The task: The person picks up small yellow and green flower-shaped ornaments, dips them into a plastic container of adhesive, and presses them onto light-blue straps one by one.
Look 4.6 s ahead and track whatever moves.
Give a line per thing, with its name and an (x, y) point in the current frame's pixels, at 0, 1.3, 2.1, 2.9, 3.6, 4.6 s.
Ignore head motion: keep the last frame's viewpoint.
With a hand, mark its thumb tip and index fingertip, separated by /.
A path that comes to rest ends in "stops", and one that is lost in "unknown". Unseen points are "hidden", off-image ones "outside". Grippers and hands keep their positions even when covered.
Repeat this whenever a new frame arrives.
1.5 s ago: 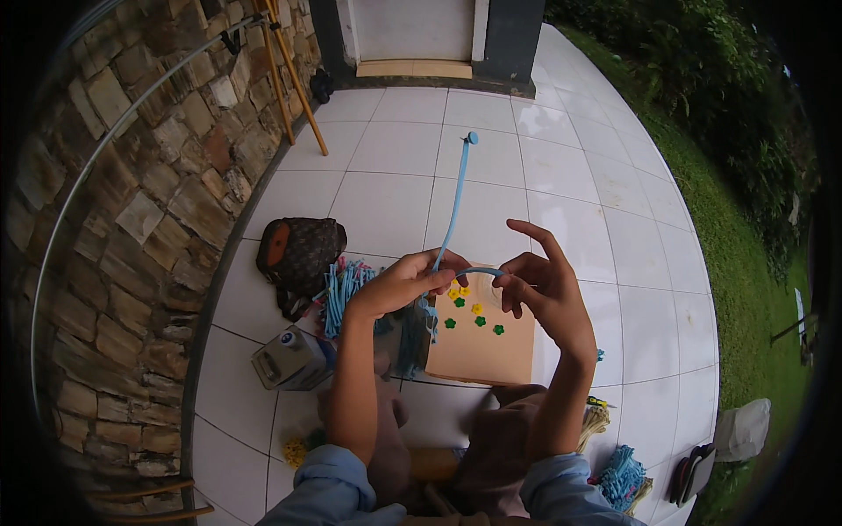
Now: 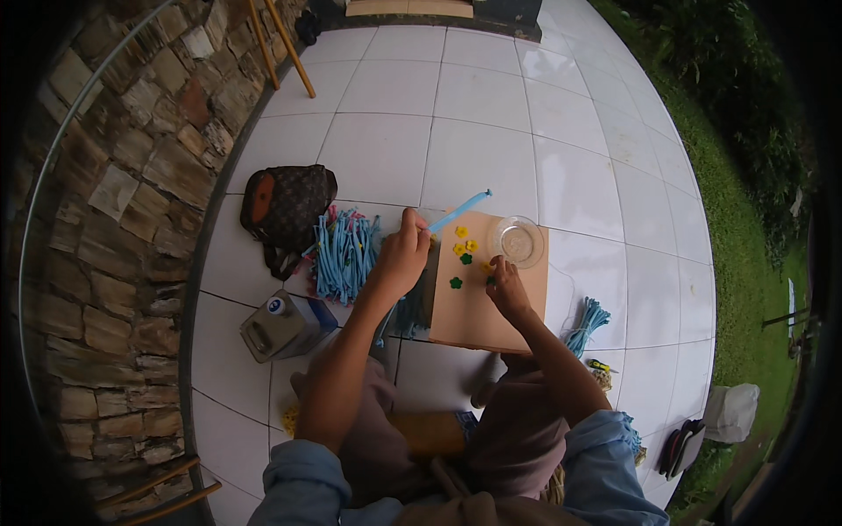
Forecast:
light-blue strap: (428, 231) (443, 226) (528, 209) (555, 219) (531, 212) (508, 186)
green flower ornament: (491, 280) (475, 233) (564, 234) (566, 219) (545, 203) (525, 177)
left hand: (427, 233)/(419, 228) (463, 223)/(465, 234) (521, 218)/(505, 213) (532, 238)/(518, 225) (527, 216)/(499, 224) (508, 190)/(487, 193)
right hand: (492, 282)/(494, 261) (488, 241)/(508, 229) (577, 240)/(619, 194) (581, 226)/(622, 216) (546, 209)/(618, 166) (534, 179)/(604, 150)

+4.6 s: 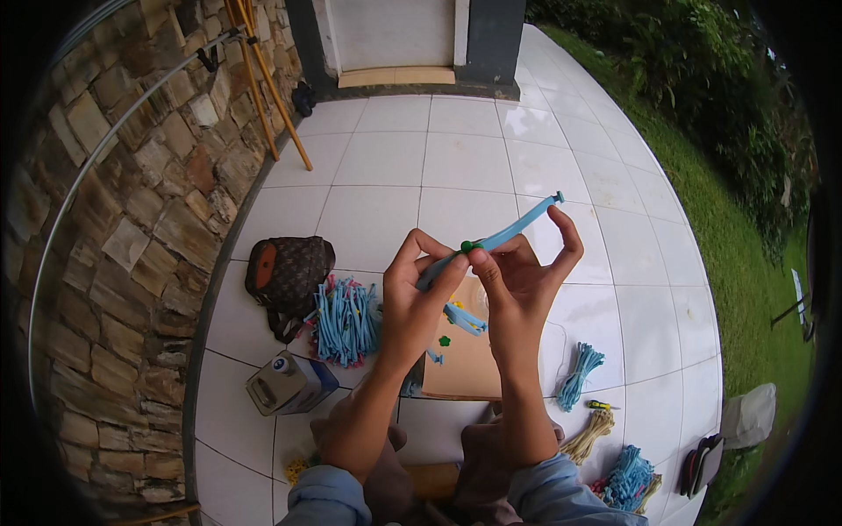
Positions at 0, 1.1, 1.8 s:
light-blue strap: (462, 254) (420, 247) (419, 285)
left hand: (462, 257)/(447, 261) (412, 242)/(421, 249) (435, 284)/(421, 275)
right hand: (480, 246)/(544, 211) (476, 261)/(477, 225) (516, 246)/(514, 234)

